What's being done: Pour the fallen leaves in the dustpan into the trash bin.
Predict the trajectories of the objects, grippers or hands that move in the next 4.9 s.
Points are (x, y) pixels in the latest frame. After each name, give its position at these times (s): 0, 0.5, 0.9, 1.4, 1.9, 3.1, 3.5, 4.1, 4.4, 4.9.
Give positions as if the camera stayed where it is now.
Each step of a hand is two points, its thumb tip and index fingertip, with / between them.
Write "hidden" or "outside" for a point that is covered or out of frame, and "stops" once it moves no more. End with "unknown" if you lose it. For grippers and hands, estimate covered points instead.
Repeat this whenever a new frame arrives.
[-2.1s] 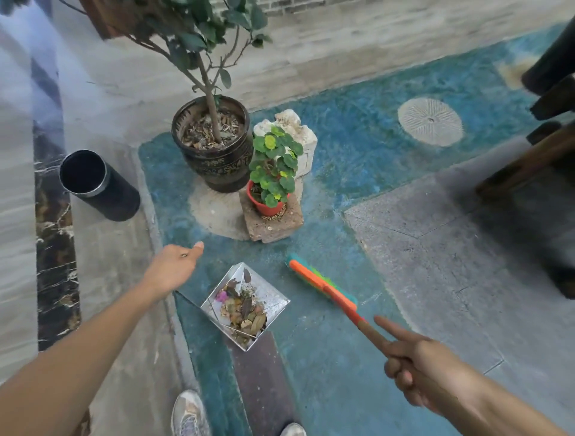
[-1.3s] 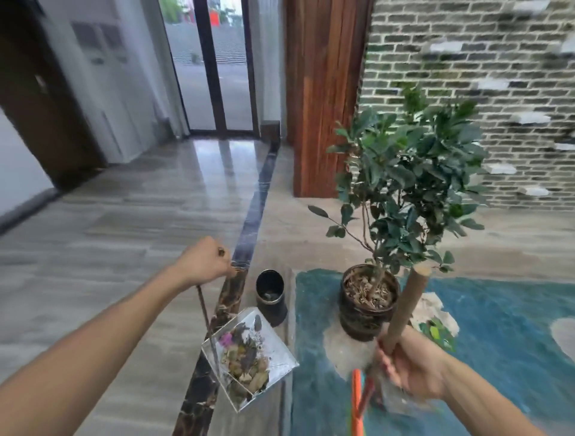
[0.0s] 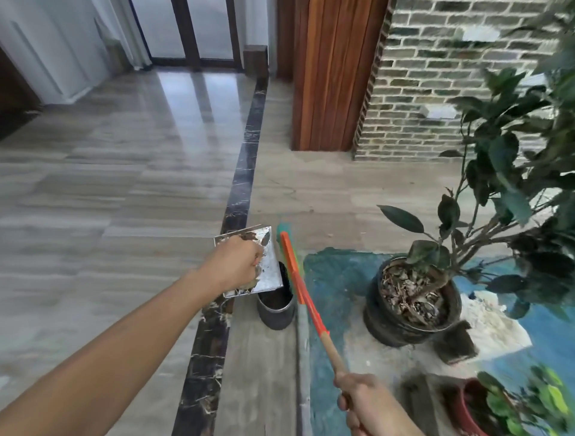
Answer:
orange broom with wooden handle: (320, 327) (322, 329) (319, 338) (327, 351) (339, 358) (353, 358) (361, 362) (362, 361) (373, 358) (402, 324)
long-handled metal dustpan: (256, 263) (255, 272) (261, 273) (267, 275) (278, 279) (281, 268) (287, 271) (288, 274) (292, 281) (289, 322)
pile of dry fallen leaves: (246, 265) (243, 266) (251, 270) (257, 272) (269, 272) (280, 298) stops
left hand: (246, 264)/(246, 266) (256, 301)/(261, 305) (259, 330)/(269, 329) (248, 398)/(262, 388) (269, 411)/(274, 409) (277, 367)/(277, 372) (284, 366)/(284, 373) (288, 360)/(290, 365) (286, 342)/(295, 340) (244, 311)/(217, 312)
right hand: (336, 376)/(331, 387) (335, 376)/(331, 385) (331, 387)/(328, 402) (339, 406)/(333, 424) (355, 414)/(346, 426) (372, 418)/(366, 433) (382, 425)/outside (382, 424)/outside (398, 428)/(390, 435) (424, 365)/(429, 382)

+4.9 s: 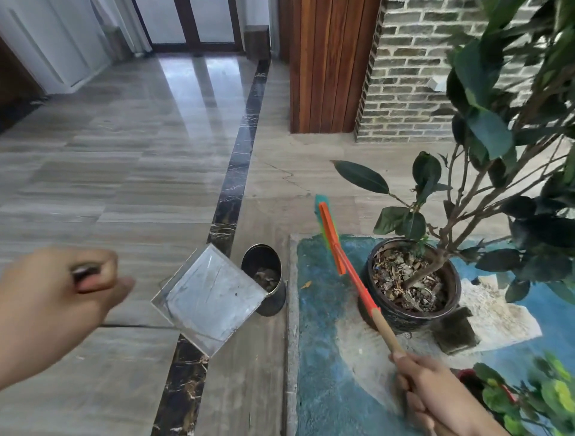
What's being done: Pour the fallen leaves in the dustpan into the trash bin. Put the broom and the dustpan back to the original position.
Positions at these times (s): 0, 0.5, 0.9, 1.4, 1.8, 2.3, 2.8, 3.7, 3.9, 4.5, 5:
orange broom with wooden handle: (370, 306) (349, 295) (339, 288) (375, 323) (381, 316) (375, 293) (346, 285) (318, 323) (320, 320) (297, 333) hidden
long-handled metal dustpan: (209, 299) (310, 360) (317, 337) (314, 337) (330, 337) (293, 373) (207, 251) (232, 254) (228, 253) (24, 343) hidden
small yellow leaf: (306, 285) (306, 285) (306, 285) (305, 308) (303, 317) (298, 334) (228, 212) hidden hidden hidden hidden
left hand: (141, 284)/(111, 284) (274, 343)/(263, 348) (313, 324)/(315, 325) (330, 297)/(332, 300) (315, 309)/(312, 314) (249, 296)/(232, 291) (179, 198)/(171, 197) (187, 387)/(208, 375) (198, 351)/(215, 344) (54, 136)/(21, 136) unknown
right hand: (392, 354)/(395, 374) (362, 319)/(359, 328) (351, 310)/(351, 312) (413, 354)/(412, 355) (416, 354)/(412, 358) (404, 332)/(394, 327) (378, 332)/(361, 322) (342, 373)/(323, 348) (345, 368)/(327, 341) (409, 106)/(321, 247) unknown

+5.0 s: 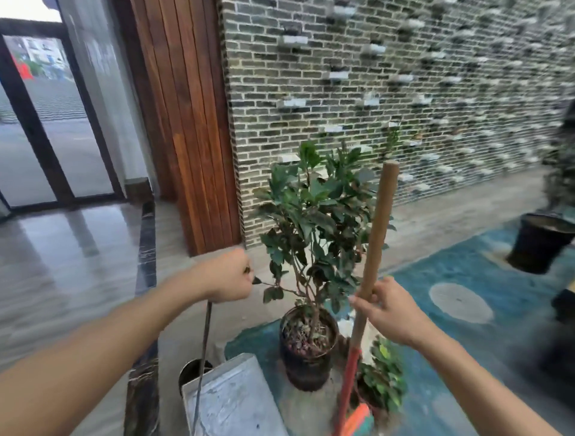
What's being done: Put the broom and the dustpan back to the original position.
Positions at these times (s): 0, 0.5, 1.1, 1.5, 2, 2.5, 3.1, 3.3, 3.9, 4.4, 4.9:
orange broom with wooden handle: (356, 342) outside hidden hidden hidden hidden hidden hidden hidden hidden outside
long-handled metal dustpan: (232, 400) outside hidden hidden hidden hidden hidden hidden hidden outside outside
left hand: (242, 279)/(237, 284) outside unknown
right hand: (349, 297)/(358, 310) outside unknown

